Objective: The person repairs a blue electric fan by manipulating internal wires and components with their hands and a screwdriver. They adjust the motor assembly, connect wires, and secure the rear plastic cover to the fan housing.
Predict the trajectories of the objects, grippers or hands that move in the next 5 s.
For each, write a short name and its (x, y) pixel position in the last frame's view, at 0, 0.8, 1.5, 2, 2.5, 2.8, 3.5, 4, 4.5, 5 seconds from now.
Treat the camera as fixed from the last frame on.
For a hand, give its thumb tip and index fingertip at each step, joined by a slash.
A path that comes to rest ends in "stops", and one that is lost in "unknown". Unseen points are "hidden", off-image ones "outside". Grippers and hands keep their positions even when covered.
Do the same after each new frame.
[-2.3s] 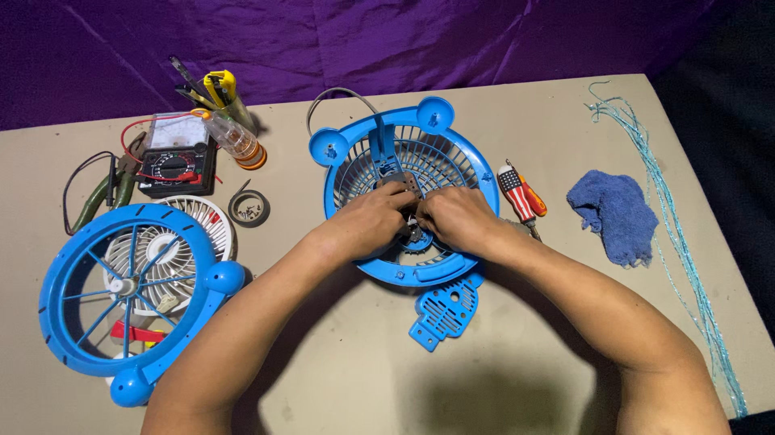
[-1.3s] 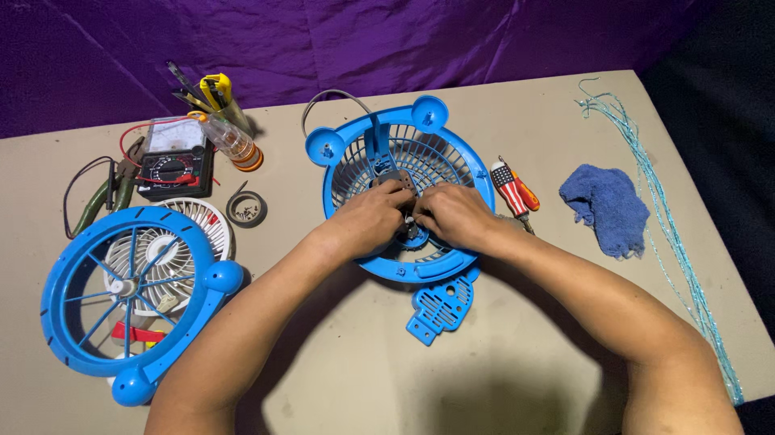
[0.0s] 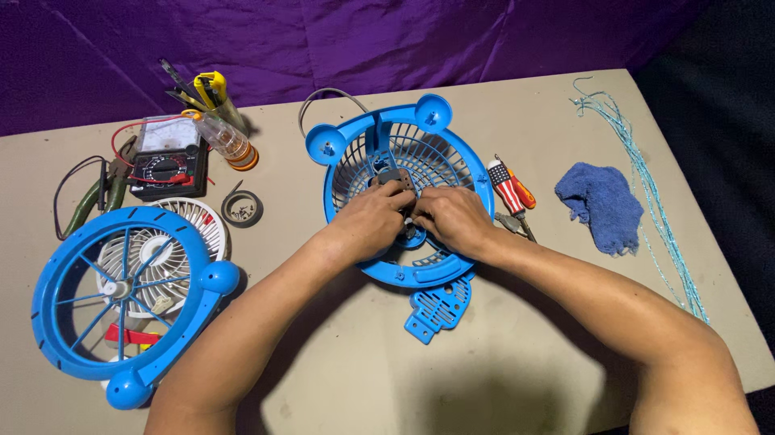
American flag handle screwdriver: (506, 190) (506, 190) (506, 190) (511, 188) (577, 148) (512, 156) (472, 178) (466, 181) (433, 183) (425, 183)
right hand: (415, 223)/(418, 216) (419, 222)/(418, 217) (428, 226)/(416, 215) (496, 182)/(514, 162) (583, 112)/(587, 107) (529, 135)/(553, 119) (484, 161)/(506, 145) (475, 168)/(493, 144) (423, 184)/(426, 151) (410, 180)/(421, 154)

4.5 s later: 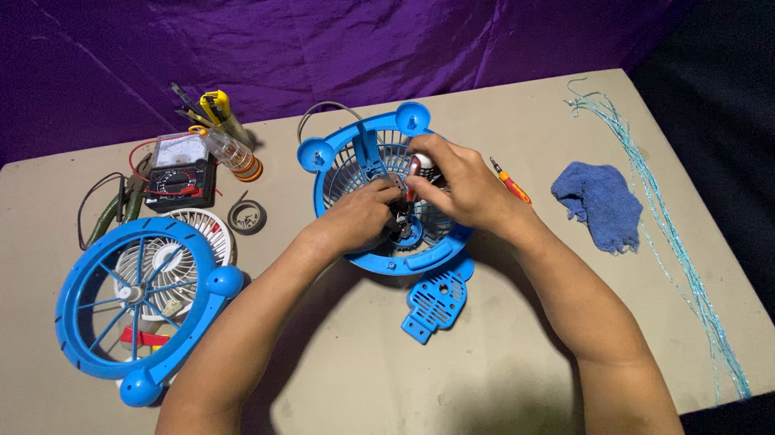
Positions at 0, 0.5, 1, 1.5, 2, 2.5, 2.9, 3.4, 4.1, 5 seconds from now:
American flag handle screwdriver: (415, 179) (407, 180) (406, 180) (405, 180) (417, 177) (412, 173) (426, 166) (422, 176) stops
left hand: (389, 221)/(394, 214) (387, 223)/(390, 218) (384, 221)/(388, 217) (386, 221)/(398, 209) (386, 228)/(391, 222) (426, 189)/(411, 166) (430, 191)/(428, 171) (426, 202)/(429, 185) (427, 207)/(425, 192) (424, 200)/(426, 174)
right hand: (407, 180)/(407, 150) (394, 177)/(403, 152) (390, 187)/(387, 164) (386, 180)/(386, 149) (402, 185)/(427, 158) (417, 141)/(407, 150) (431, 164)/(420, 136) (436, 176)/(413, 147) (417, 197)/(418, 161) (440, 164)/(417, 154)

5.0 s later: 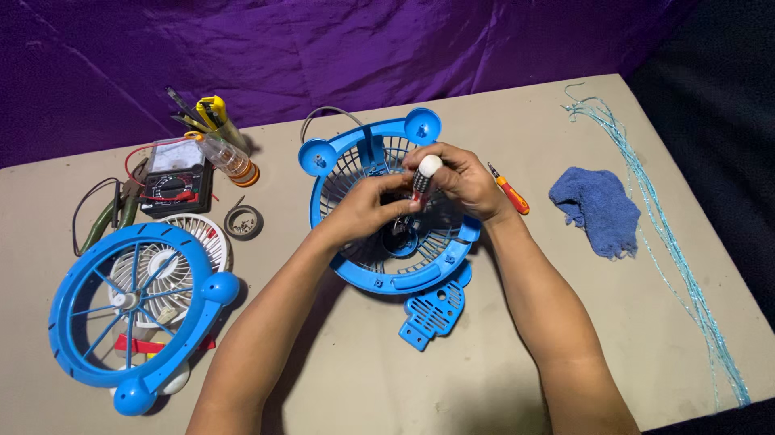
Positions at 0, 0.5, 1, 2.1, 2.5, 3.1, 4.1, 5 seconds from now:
American flag handle screwdriver: (421, 185) (419, 192) (422, 186) (421, 204) (411, 195) (397, 205) (412, 202) hidden
left hand: (421, 208)/(423, 181) (419, 213)/(420, 203) (422, 211)/(420, 199) (417, 228)/(418, 185) (393, 219)/(406, 194) (392, 213)/(400, 199) (394, 207)/(407, 196) (395, 208)/(408, 193)
right hand: (436, 172)/(414, 161) (439, 185)/(405, 169) (420, 199)/(405, 170) (413, 207)/(412, 193) (413, 208)/(399, 188) (394, 217)/(387, 197) (407, 198)/(416, 177) (396, 188)/(423, 169)

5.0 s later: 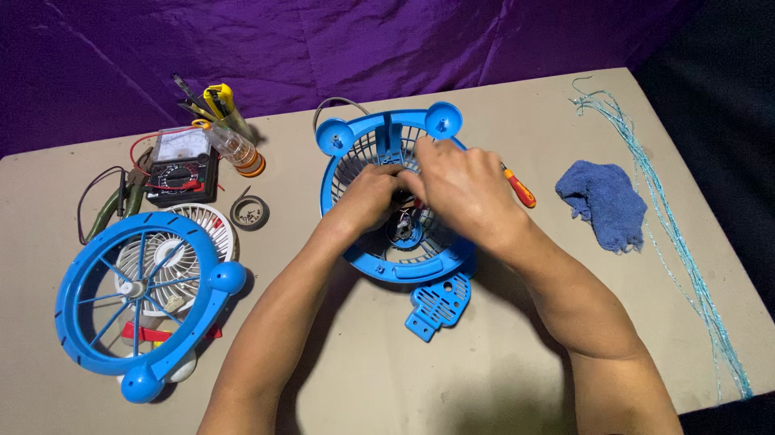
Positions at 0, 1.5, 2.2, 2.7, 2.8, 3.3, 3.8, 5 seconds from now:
American flag handle screwdriver: hidden hidden hidden (450, 183) (476, 153) (546, 152) (530, 170) (531, 170)
left hand: (401, 200)/(415, 185) (404, 199)/(410, 185) (398, 197)/(413, 185) (396, 203)/(415, 183) (396, 202)/(414, 180) (397, 202)/(407, 175) (396, 202)/(401, 177) (403, 220)/(404, 170)
right hand: (405, 178)/(432, 159) (405, 194)/(416, 171) (406, 176)/(435, 158) (434, 148)/(463, 136) (474, 119)/(502, 117) (542, 156)/(565, 162) (528, 176)/(548, 169) (527, 179)/(543, 172)

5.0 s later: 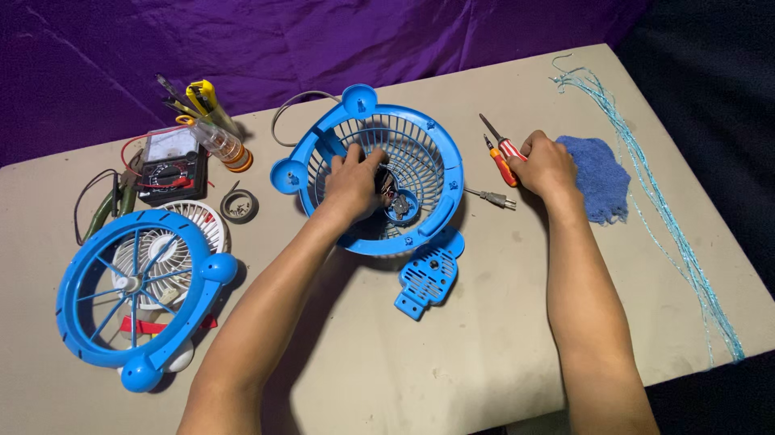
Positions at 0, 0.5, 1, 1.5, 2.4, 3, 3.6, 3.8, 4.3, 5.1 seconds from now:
blue slotted plastic motor cover: (429, 274) (429, 274) (429, 274) (429, 274) (423, 279) (423, 280) (428, 282) (412, 217) (359, 154) (365, 166)
left hand: (389, 208)/(387, 159) (384, 210)/(391, 172) (385, 208)/(388, 167) (394, 211)/(388, 173) (384, 205)/(378, 170) (363, 183)/(362, 156) (300, 169)/(290, 144) (298, 179)/(290, 157) (289, 169)/(279, 156) (352, 205)/(364, 139)
right hand: (511, 162)/(527, 154) (509, 162)/(527, 155) (508, 161)/(525, 155) (511, 161)/(524, 158) (453, 260)/(445, 230) (457, 295)/(431, 249) (460, 301)/(426, 237) (442, 251)/(431, 174) (374, 189)/(394, 131) (377, 206)/(392, 152)

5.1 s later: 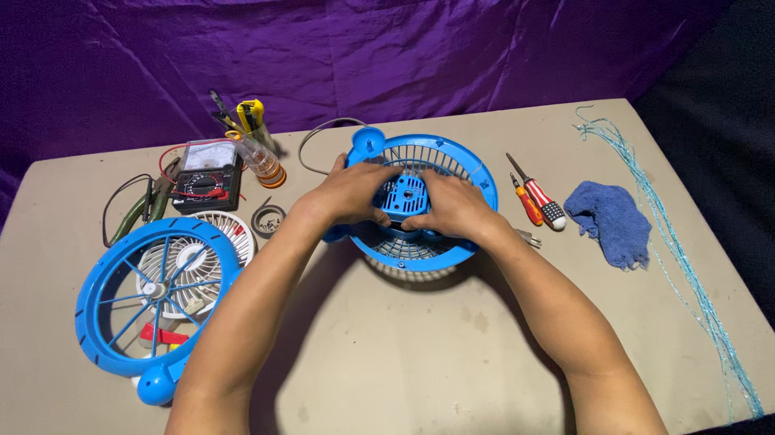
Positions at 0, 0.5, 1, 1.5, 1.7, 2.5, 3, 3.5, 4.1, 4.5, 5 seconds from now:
left hand: (383, 231)/(400, 168) (382, 231)/(399, 175) (380, 233)/(400, 176) (377, 231)/(402, 176) (378, 232)/(405, 176) (368, 233)/(398, 179) (368, 228)/(398, 177) (385, 239)/(400, 175) stops

